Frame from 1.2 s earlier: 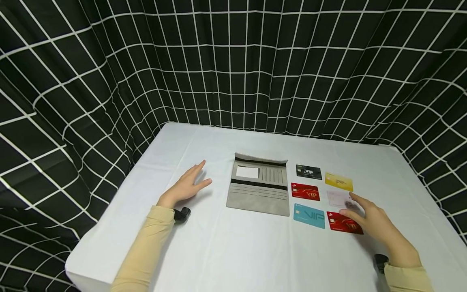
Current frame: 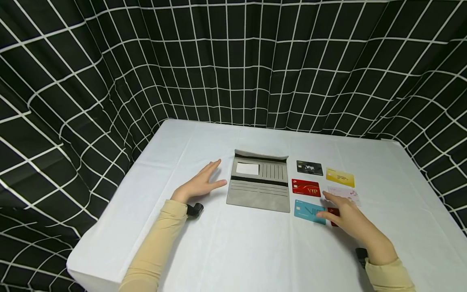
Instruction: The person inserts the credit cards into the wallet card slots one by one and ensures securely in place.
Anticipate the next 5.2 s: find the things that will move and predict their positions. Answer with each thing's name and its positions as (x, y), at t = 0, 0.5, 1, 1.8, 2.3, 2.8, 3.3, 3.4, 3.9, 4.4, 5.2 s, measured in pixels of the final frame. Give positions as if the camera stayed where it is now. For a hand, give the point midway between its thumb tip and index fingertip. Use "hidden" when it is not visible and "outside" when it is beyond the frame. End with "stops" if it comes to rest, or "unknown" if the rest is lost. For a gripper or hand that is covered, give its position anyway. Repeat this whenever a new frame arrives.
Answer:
left hand: (227, 170) (236, 176) unknown
right hand: (324, 204) (321, 205) (319, 208) (318, 213) (319, 215) (319, 216) (319, 216) (320, 216) (319, 214) (322, 211) (324, 203)

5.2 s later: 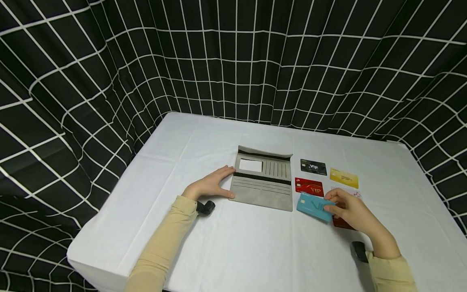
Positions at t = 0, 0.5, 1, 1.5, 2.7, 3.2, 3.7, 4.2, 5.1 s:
blue VIP card: (314, 207) (308, 197) (294, 189) (285, 180) (250, 174) (249, 173) (250, 174) (250, 175) (249, 178)
right hand: (328, 204) (323, 194) (308, 185) (299, 179) (265, 174) (264, 173) (264, 174) stops

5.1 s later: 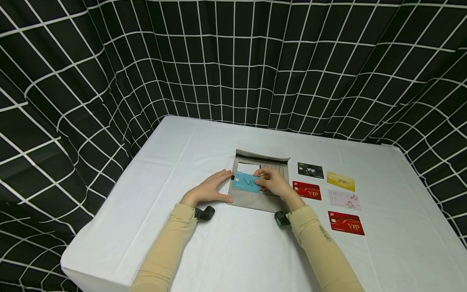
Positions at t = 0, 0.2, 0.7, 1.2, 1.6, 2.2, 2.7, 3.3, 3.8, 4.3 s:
right hand: (259, 179) (259, 179) (258, 180) (257, 182) (255, 184) (251, 191) stops

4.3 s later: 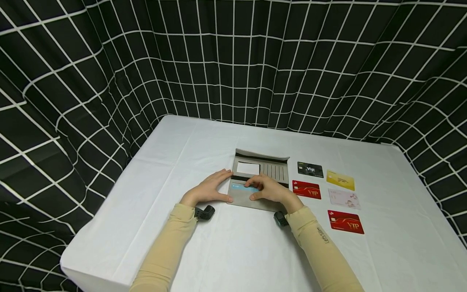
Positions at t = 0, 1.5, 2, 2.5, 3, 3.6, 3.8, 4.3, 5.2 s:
right hand: (251, 192) (258, 193) (280, 191) (303, 184) (314, 185) (317, 186) (317, 188) stops

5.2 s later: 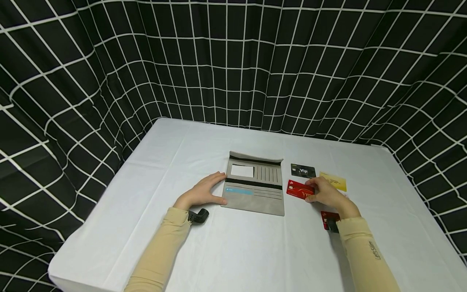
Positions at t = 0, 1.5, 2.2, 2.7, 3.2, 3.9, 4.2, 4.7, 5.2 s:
red VIP card: (301, 190) (300, 189) (281, 183) (267, 176) (253, 173) (245, 170) (241, 174) (240, 178) (240, 180)
right hand: (309, 192) (311, 186) (292, 180) (279, 173) (266, 173) (258, 170) (253, 174) (252, 178) (252, 180)

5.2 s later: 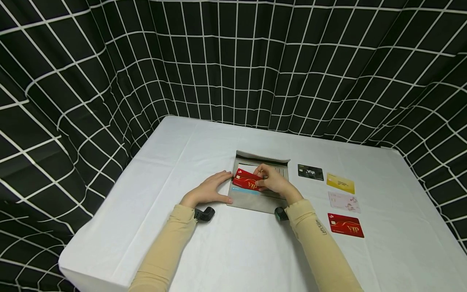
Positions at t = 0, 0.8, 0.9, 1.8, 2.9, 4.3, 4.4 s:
right hand: (259, 180) (257, 180) (257, 180) (257, 182) (255, 188) (255, 193) (255, 193)

